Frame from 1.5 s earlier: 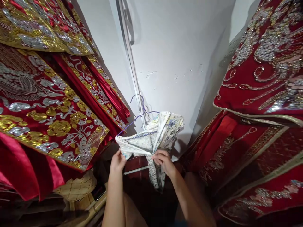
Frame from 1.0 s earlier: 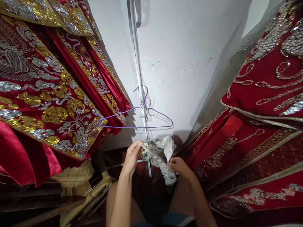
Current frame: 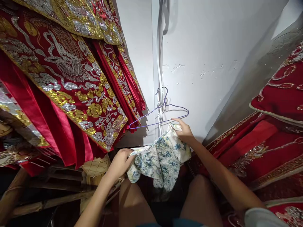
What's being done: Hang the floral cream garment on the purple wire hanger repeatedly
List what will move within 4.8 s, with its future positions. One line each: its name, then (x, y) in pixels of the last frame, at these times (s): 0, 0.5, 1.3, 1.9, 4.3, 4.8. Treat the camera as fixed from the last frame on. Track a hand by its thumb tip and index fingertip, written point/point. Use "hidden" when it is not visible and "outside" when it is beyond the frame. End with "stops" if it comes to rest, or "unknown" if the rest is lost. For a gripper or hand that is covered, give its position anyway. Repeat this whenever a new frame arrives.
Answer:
floral cream garment: (161, 159) (156, 150) (166, 155) (173, 152) hidden hidden
left hand: (138, 156)/(134, 163) (136, 141)/(138, 137) (150, 122)/(148, 128) (147, 124)/(142, 129) unknown
right hand: (174, 131)/(171, 121) (172, 122)/(170, 121) (183, 131)/(191, 138) (203, 129)/(204, 119) (218, 174)/(193, 164) (200, 173)/(186, 174)

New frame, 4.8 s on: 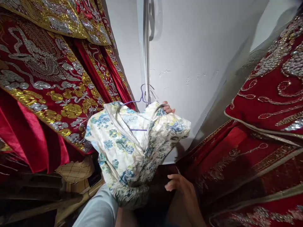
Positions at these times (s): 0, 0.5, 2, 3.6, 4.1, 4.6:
floral cream garment: hidden (142, 152) (140, 145) (163, 170) (151, 180) (143, 174)
right hand: (180, 176)/(168, 178) (162, 164)/(163, 164) (148, 115)/(149, 120) unknown

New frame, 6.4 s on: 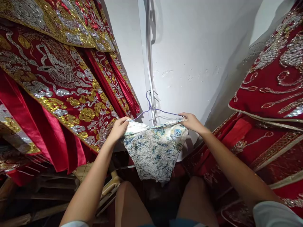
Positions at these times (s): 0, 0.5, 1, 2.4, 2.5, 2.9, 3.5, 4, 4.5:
floral cream garment: (155, 148) (156, 150) (158, 151) hidden hidden hidden (145, 150) (154, 144) (160, 141)

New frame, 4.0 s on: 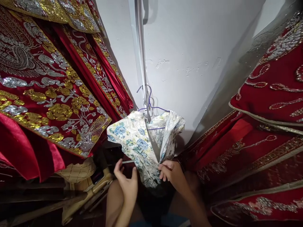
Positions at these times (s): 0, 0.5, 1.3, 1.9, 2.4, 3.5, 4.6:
floral cream garment: (146, 144) (152, 140) (146, 143) (146, 140) (163, 140) (153, 177) (151, 152)
left hand: (137, 166)/(125, 159) (161, 168)/(162, 171) (136, 113)/(137, 114) (127, 112)/(129, 112) (135, 137)/(135, 141) (153, 157)/(154, 155) (125, 130)/(128, 130)
right hand: (159, 166)/(159, 172) (153, 135)/(154, 143) (151, 128)/(155, 134) (150, 133)/(155, 139) (155, 152)/(156, 157) unknown

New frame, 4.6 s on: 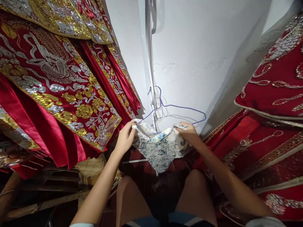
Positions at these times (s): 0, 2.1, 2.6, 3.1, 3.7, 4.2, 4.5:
floral cream garment: (159, 148) hidden (145, 148) (146, 145) (147, 142) (158, 137) (163, 133)
purple wire hanger: (164, 114) hidden hidden (152, 114) stops
right hand: (175, 127)/(181, 131) (189, 166)/(170, 152) (171, 165)/(164, 164) (156, 161)/(159, 171) (158, 161)/(160, 169) (156, 155)/(157, 162) (153, 142)/(153, 148)

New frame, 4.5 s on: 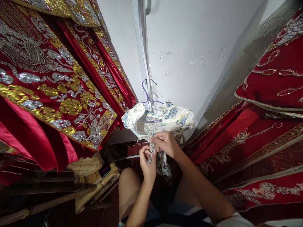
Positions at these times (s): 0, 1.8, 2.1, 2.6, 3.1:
floral cream garment: (161, 129) (159, 135) (162, 151) (158, 168) (147, 147)
left hand: (153, 152)/(149, 147) (131, 142)/(129, 145) (139, 138)/(141, 139) (157, 151)/(160, 148) (126, 146)/(126, 151)
right hand: (150, 139)/(151, 145) (162, 145)/(164, 151) (170, 152)/(173, 160) (159, 158)/(160, 156) (158, 117)/(155, 116)

